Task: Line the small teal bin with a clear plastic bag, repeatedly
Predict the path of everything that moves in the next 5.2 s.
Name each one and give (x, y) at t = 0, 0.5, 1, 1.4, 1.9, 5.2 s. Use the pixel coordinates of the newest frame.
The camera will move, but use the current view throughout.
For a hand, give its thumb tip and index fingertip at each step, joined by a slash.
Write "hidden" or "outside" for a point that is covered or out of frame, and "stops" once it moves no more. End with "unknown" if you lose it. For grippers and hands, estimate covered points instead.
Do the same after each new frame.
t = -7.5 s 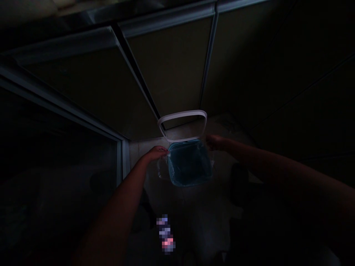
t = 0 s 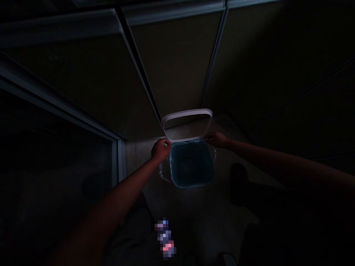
white hinged rim of the teal bin: (187, 125) (187, 125) (187, 125) (187, 125) (188, 127) (191, 162)
left hand: (170, 145)/(170, 144) (170, 143)/(170, 145) (169, 145)/(169, 147) (169, 145)/(169, 146) (159, 130)/(165, 134) (174, 181)/(169, 158)
right hand: (207, 141)/(204, 139) (204, 142)/(200, 142) (203, 141)/(204, 143) (203, 139)/(204, 142) (219, 133)/(209, 128) unknown

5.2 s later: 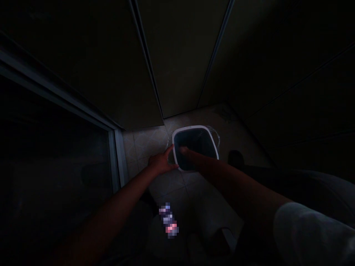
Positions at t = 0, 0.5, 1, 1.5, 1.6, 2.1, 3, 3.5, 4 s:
left hand: (179, 166)/(173, 145) (179, 166)/(173, 144) (179, 166)/(173, 145) (180, 169)/(173, 146) (178, 168)/(174, 148) (193, 176)/(185, 182) (170, 133)/(142, 99) (194, 168)/(193, 167) (197, 205)/(196, 191)

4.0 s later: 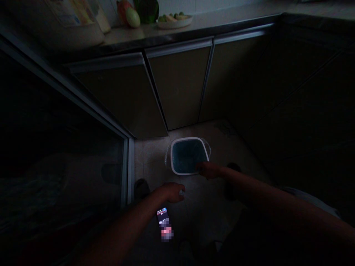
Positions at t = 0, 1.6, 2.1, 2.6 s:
left hand: (184, 200)/(186, 191) (169, 166)/(169, 164) (168, 159)/(168, 161) (166, 154)/(168, 158)

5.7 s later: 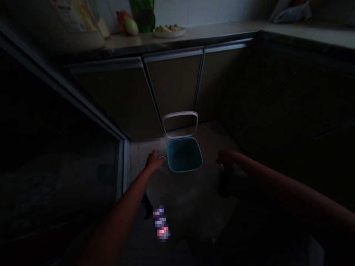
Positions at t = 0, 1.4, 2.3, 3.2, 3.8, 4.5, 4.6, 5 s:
white hinged rim of the teal bin: (180, 125) (185, 155) (187, 155) (187, 155) (186, 155) (184, 127) (184, 125) (184, 123)
left hand: (165, 158)/(161, 151) (178, 170)/(174, 176) (124, 110)/(142, 141) (163, 137)/(161, 144) (165, 164)/(164, 164) (166, 163)/(166, 165) (166, 164)/(166, 165) (164, 164)/(160, 159)
right hand: (215, 161)/(219, 160) (203, 164)/(206, 170) (283, 101)/(247, 134) (199, 143)/(203, 149) (193, 172)/(192, 172) (193, 122)/(190, 121) (194, 121)/(190, 117) (197, 123)/(195, 112)

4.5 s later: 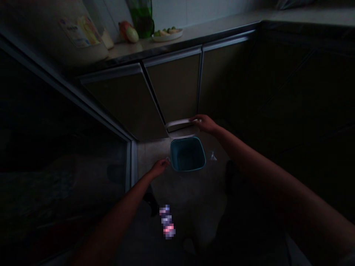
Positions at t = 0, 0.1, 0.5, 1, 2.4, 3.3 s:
clear plastic bag: (190, 186) (190, 186) (190, 186) (190, 189) (197, 226) (187, 150)
left hand: (169, 163)/(169, 165) (168, 164)/(169, 165) (167, 164)/(163, 159) (169, 168)/(164, 177) (150, 184)/(146, 181) (141, 160)/(147, 135)
right hand: (193, 122)/(190, 121) (194, 121)/(191, 117) (197, 123)/(195, 112) (211, 161)/(215, 162) (255, 261)/(262, 259) (233, 146)/(224, 122)

